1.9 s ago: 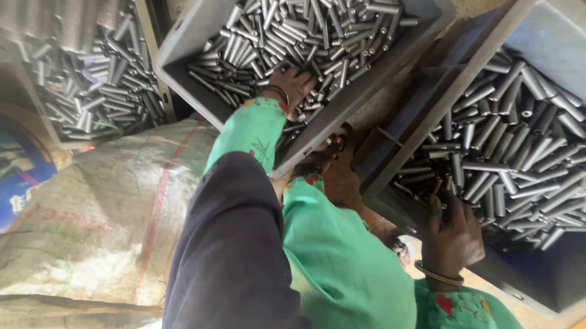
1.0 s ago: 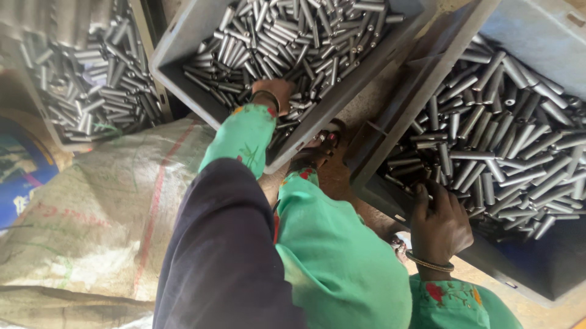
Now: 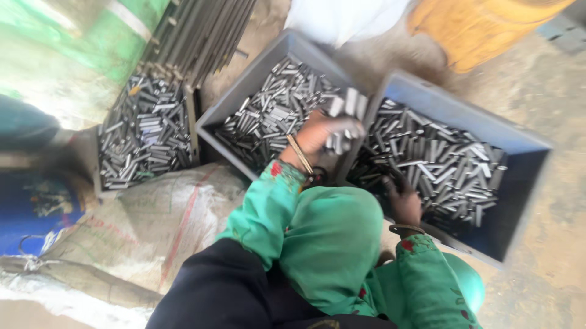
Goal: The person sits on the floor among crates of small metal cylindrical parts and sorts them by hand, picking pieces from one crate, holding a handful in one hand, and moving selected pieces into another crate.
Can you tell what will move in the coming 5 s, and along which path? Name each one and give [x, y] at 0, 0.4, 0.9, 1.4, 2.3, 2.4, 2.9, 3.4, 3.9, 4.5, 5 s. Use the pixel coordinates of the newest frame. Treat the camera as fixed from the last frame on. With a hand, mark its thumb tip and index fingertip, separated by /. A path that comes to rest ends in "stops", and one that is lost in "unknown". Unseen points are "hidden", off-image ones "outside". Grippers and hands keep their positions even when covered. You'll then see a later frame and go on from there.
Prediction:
bunch of short metal tubes: [344, 121] [448, 196] [441, 245] [443, 252] [452, 263] [459, 268] [443, 265] [452, 261] [444, 243] [446, 246] [451, 253]
left hand: [356, 125]/[359, 125] [431, 223]/[438, 185] [459, 236]/[474, 222] [469, 232]/[487, 224] [477, 270]/[466, 229] [480, 285]/[475, 240] [408, 198]/[430, 202] [425, 203]/[454, 201] [425, 184]/[451, 187] [427, 190]/[448, 191] [442, 192]/[448, 184]
right hand: [385, 172]/[392, 165] [478, 201]/[448, 181] [470, 236]/[446, 216] [429, 234]/[424, 219] [436, 245]/[429, 231] [444, 252]/[433, 236] [417, 259]/[475, 261] [422, 256]/[458, 248] [429, 235]/[449, 231] [427, 235]/[477, 240] [468, 244]/[469, 242]

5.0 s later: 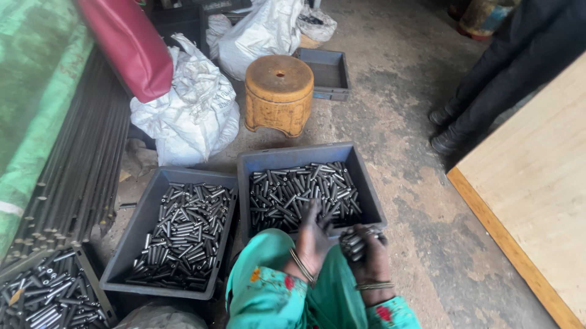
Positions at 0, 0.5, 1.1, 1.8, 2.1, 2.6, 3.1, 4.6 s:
bunch of short metal tubes: [357, 243] [437, 263] [515, 311] [553, 318] [570, 316] outside outside [476, 293]
left hand: [311, 205]/[316, 199] [274, 198]/[278, 197] [265, 193]/[266, 191] [268, 192]/[267, 190] [267, 191]/[266, 189] [268, 190]/[267, 188] [266, 189]/[265, 188] [262, 192]/[261, 189]
right hand: [359, 229]/[360, 228] [416, 257]/[461, 251] [477, 289]/[538, 294] [509, 290]/outside [523, 282]/outside [550, 297]/[581, 297] outside/[553, 300] [499, 276]/[502, 275]

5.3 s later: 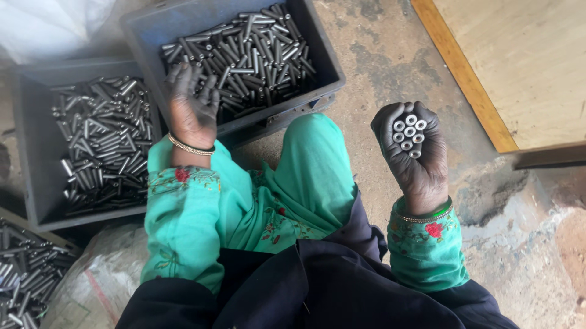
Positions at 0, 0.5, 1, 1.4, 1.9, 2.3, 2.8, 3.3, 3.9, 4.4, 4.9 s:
bunch of short metal tubes: [408, 133] [388, 121] [321, 55] [246, 44] hidden hidden hidden hidden hidden hidden hidden
left hand: [186, 70]/[183, 63] [190, 69]/[187, 64] [172, 67]/[174, 61] [242, 41]/[210, 29] [166, 152]/[119, 141] [198, 180]/[158, 165] [193, 191]/[169, 163] [188, 188]/[163, 164] [187, 188]/[165, 165] [186, 188]/[165, 168] [185, 174]/[160, 163]
right hand: [420, 105]/[419, 106] [395, 93]/[392, 91] [327, 32]/[319, 34] [259, 61]/[264, 41] [265, 85]/[272, 71] [272, 99]/[273, 85] [275, 100]/[275, 88] [273, 101]/[277, 93] [271, 102]/[274, 96] stops

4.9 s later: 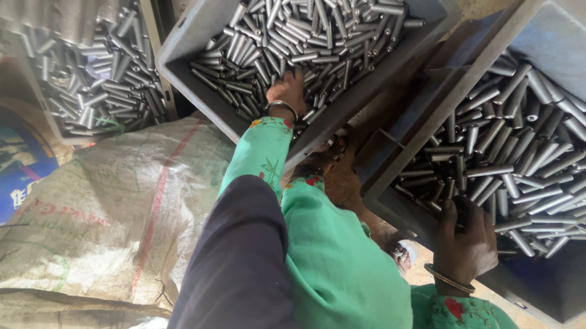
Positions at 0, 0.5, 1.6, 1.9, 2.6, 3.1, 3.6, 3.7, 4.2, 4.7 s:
bunch of short metal tubes: hidden hidden [275, 5] [277, 22] [553, 291] [522, 328] [510, 323] [513, 328] [507, 322] [498, 314]
left hand: [301, 104]/[297, 68] [300, 89]/[290, 65] [295, 20]/outside [299, 23]/[294, 1] [566, 315]/outside outside/[551, 309] [528, 318]/[541, 294] outside/[540, 308] [533, 322]/[537, 302] [515, 301]/[524, 286]
right hand: [450, 204]/[459, 202] [450, 204]/[457, 202] [448, 189]/[454, 187] [448, 180]/[456, 178] [504, 314]/outside outside outside outside [468, 328]/outside outside

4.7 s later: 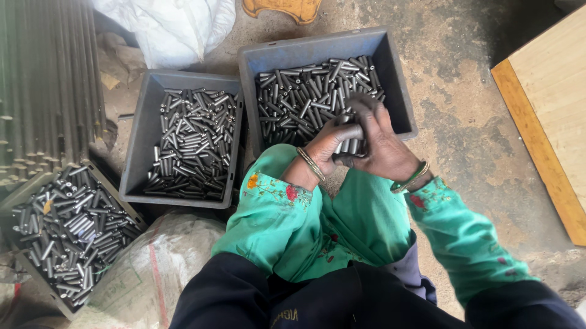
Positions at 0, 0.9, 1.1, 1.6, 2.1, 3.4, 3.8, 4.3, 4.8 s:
bunch of short metal tubes: [349, 138] [355, 152] [352, 159] [353, 140] [351, 140] outside outside outside outside
left hand: [361, 132]/[361, 125] [375, 133]/[354, 135] [364, 123]/[348, 136] [297, 104]/[339, 93] [289, 102]/[333, 75] [272, 91]/[283, 92] [267, 92]/[275, 94] [266, 91]/[272, 95] [264, 92]/[269, 95]
right hand: [337, 164]/[352, 104] [367, 133]/[350, 129] [356, 143]/[352, 138] [326, 144]/[369, 115] [318, 145]/[380, 113] outside outside outside outside

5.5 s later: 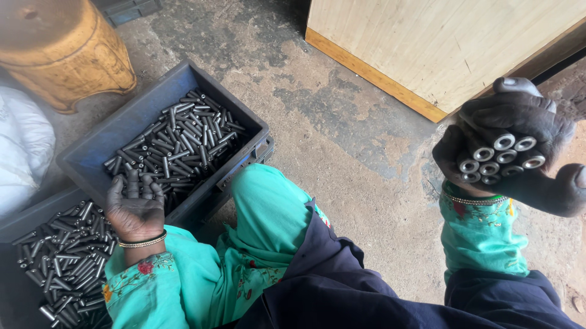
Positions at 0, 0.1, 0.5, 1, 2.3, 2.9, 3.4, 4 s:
bunch of short metal tubes: [497, 156] [494, 158] [482, 164] [467, 151] [440, 149] [396, 129] [350, 146] [315, 147]
left hand: [115, 180]/[121, 177] [116, 180]/[119, 178] [115, 184]/[113, 178] [114, 185]/[110, 181] [110, 188]/[104, 186] [112, 187]/[105, 182] [115, 186]/[109, 179] [116, 180]/[114, 177]
right hand: [564, 149]/[504, 104] [569, 166]/[502, 108] [549, 181]/[489, 108] [422, 136]/[492, 104] [420, 146]/[443, 93] [413, 115]/[419, 91] [357, 119]/[359, 123] [314, 118]/[311, 119]

